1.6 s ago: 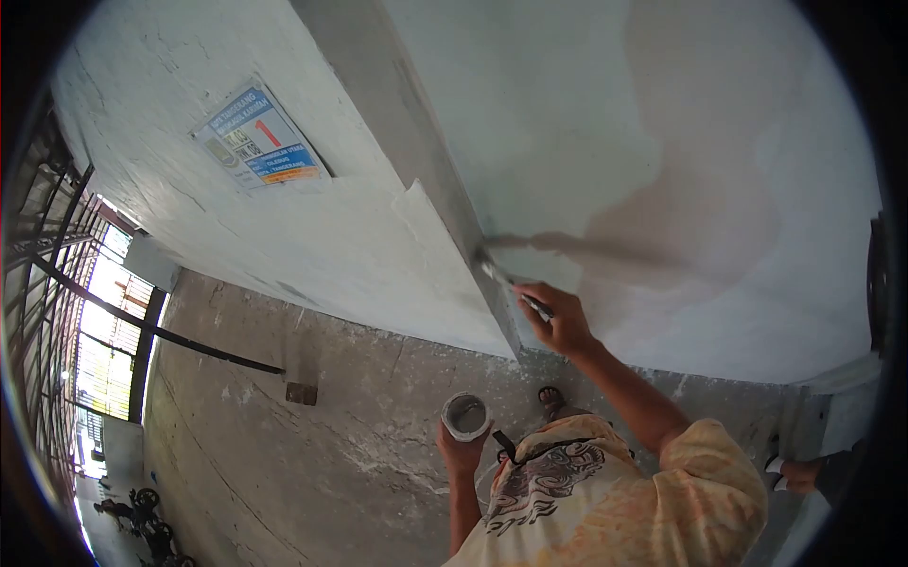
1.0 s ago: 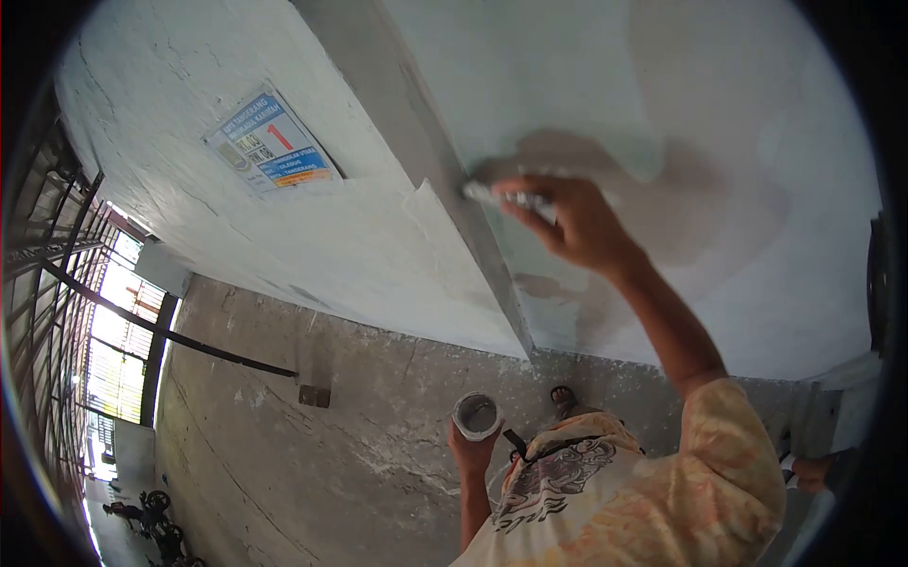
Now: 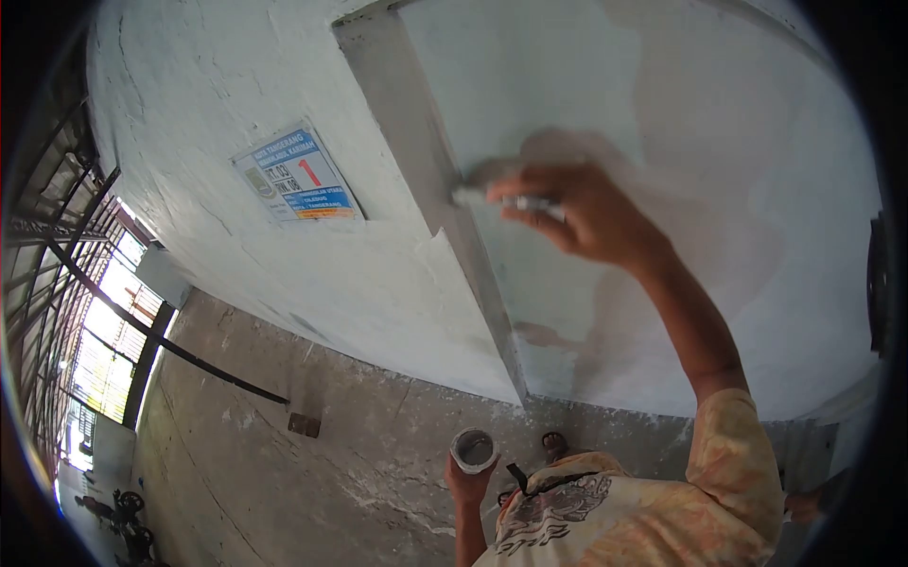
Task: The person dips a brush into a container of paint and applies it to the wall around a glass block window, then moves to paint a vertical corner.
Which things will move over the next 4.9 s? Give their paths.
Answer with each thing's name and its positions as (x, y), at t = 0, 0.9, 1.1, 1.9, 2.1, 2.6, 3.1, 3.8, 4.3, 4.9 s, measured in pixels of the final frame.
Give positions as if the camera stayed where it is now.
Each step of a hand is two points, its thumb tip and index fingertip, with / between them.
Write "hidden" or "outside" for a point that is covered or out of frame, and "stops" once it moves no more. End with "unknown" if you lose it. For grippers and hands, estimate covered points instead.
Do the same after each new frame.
paintbrush with dark handle: (502, 200) (516, 305) (515, 231) (520, 309) (543, 284) (517, 337) (522, 379) (503, 438) (497, 448) (513, 432)
small white paint container: (474, 452) (466, 451) (470, 449) (468, 455) (472, 452) (473, 452) (472, 452) (491, 452) stops
left hand: (498, 455)/(470, 441) (490, 455)/(462, 440) (495, 455)/(467, 439) (490, 460)/(463, 444) (497, 457)/(469, 442) (496, 456)/(469, 440) (496, 456)/(468, 441) (510, 458)/(488, 438) stops
right hand: (509, 215)/(491, 196) (519, 313)/(512, 301) (527, 254)/(513, 233) (533, 328)/(523, 313) (547, 316)/(548, 295) (527, 361)/(519, 345) (533, 390)/(528, 379) (506, 441)/(501, 432) (500, 452)/(494, 443) (518, 432)/(514, 427)

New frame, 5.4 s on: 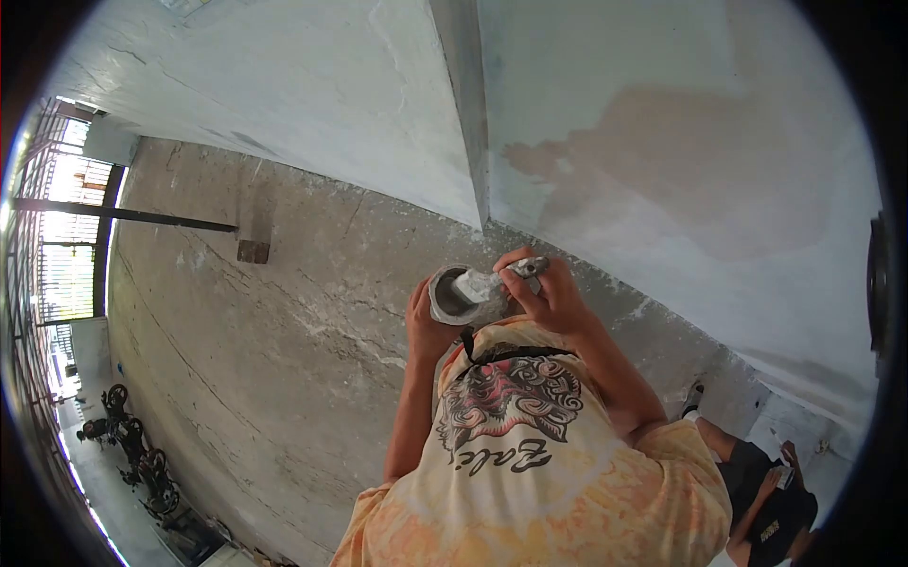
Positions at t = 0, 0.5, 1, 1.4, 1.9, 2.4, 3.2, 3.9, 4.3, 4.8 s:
paintbrush with dark handle: (498, 279) (491, 271) (545, 197) (550, 109) (533, 135) (547, 101) (514, 207) (479, 239) (465, 265) (472, 261)
small white paint container: (454, 295) (456, 294) (426, 292) (428, 296) (438, 294) (433, 291) (433, 291) (438, 293) (445, 290) (454, 283)
left hand: (474, 309)/(455, 276) (472, 307)/(456, 275) (451, 301)/(424, 278) (451, 305)/(422, 283) (462, 306)/(434, 282) (458, 302)/(429, 277) (457, 304)/(429, 280) (461, 305)/(432, 276) (467, 301)/(440, 273) (475, 297)/(450, 267)
right hand: (505, 274)/(504, 271) (503, 267)/(498, 263) (551, 206)/(544, 196) (566, 131)/(563, 108) (540, 173)/(536, 154) (548, 138)/(548, 109) (517, 220)/(514, 203) (490, 227)/(483, 228) (469, 263)/(465, 261) (471, 260)/(468, 260)

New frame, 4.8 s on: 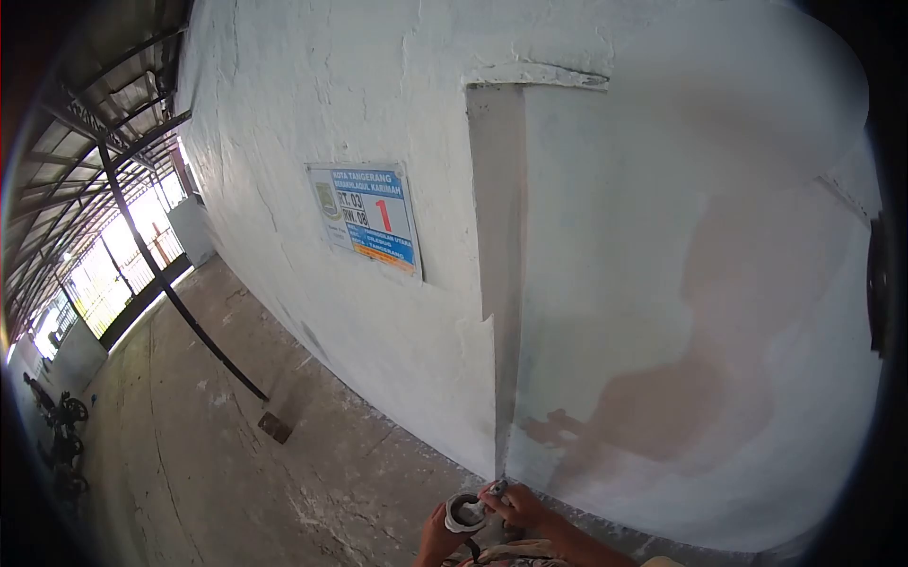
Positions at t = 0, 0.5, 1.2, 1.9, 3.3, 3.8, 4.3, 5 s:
paintbrush with dark handle: (485, 499) (493, 495) (494, 497) (498, 490) (495, 497) (475, 512) (488, 496) (600, 235)
small white paint container: (467, 513) (465, 516) (462, 518) (458, 517) (452, 524) (450, 516) (448, 514) (457, 518)
left hand: (481, 525)/(466, 502) (481, 527)/(464, 503) (478, 528)/(460, 499) (475, 531)/(459, 505) (467, 535)/(449, 512) (464, 529)/(445, 511) (466, 526)/(447, 506) (475, 531)/(458, 511)
right hand: (484, 497)/(482, 498) (498, 486)/(493, 489) (501, 487)/(497, 493) (513, 479)/(505, 485) (508, 487)/(502, 488) (478, 520)/(477, 510) (497, 500)/(495, 494) (604, 276)/(612, 244)

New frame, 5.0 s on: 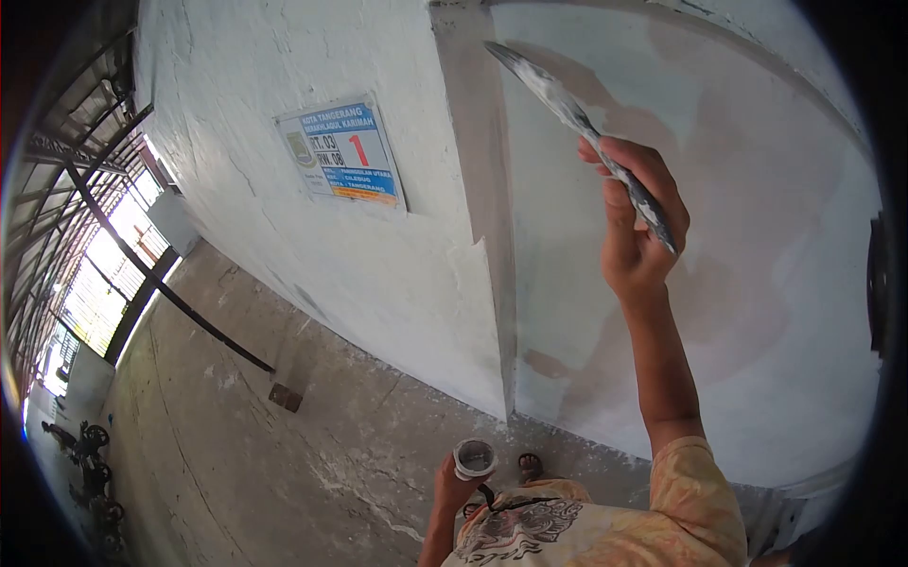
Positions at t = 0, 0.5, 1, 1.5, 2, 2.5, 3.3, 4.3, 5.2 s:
paintbrush with dark handle: (587, 133) (524, 135) (557, 94) (581, 112) (552, 112) (563, 108) (504, 148) (541, 201) (525, 124)
small white paint container: (474, 459) (460, 464) (460, 459) (457, 464) stops
left hand: (494, 471)/(474, 451) (481, 475)/(458, 457) (480, 471)/(458, 451) (477, 475)/(456, 455) stops
right hand: (596, 176)/(602, 142) (507, 196)/(516, 162) (545, 137)/(557, 100) (598, 163)/(597, 133) (546, 167)/(555, 136) (554, 158)/(569, 131) (505, 206)/(503, 183) (529, 266)/(540, 249) (514, 178)/(518, 149)

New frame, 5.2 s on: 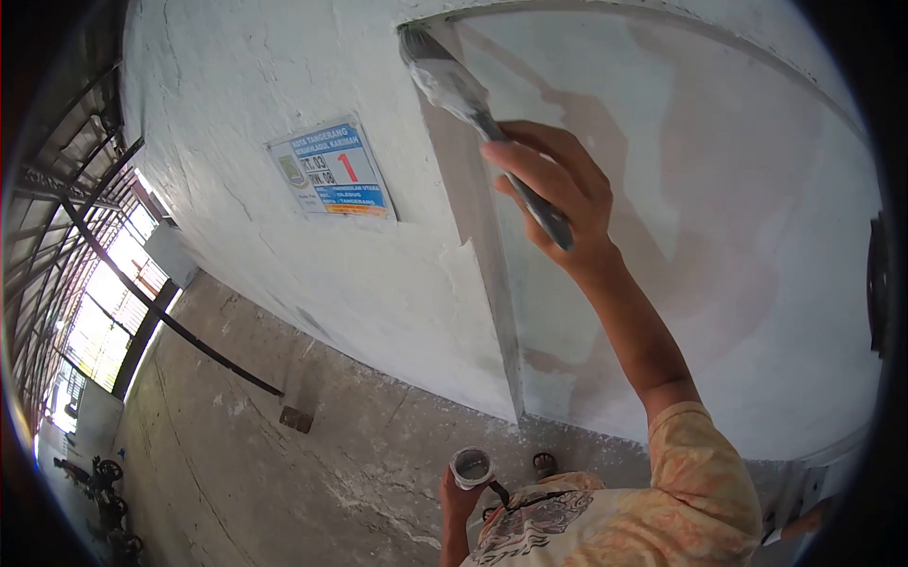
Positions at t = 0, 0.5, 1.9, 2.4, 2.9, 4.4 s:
paintbrush with dark handle: (488, 126) (499, 132) (520, 111) (533, 92) (535, 108) (515, 160)
right hand: (486, 176)/(482, 148) (492, 182)/(496, 155) (517, 148)/(525, 126) (530, 121)/(533, 98) (543, 140)/(542, 116) (524, 209)/(531, 186)

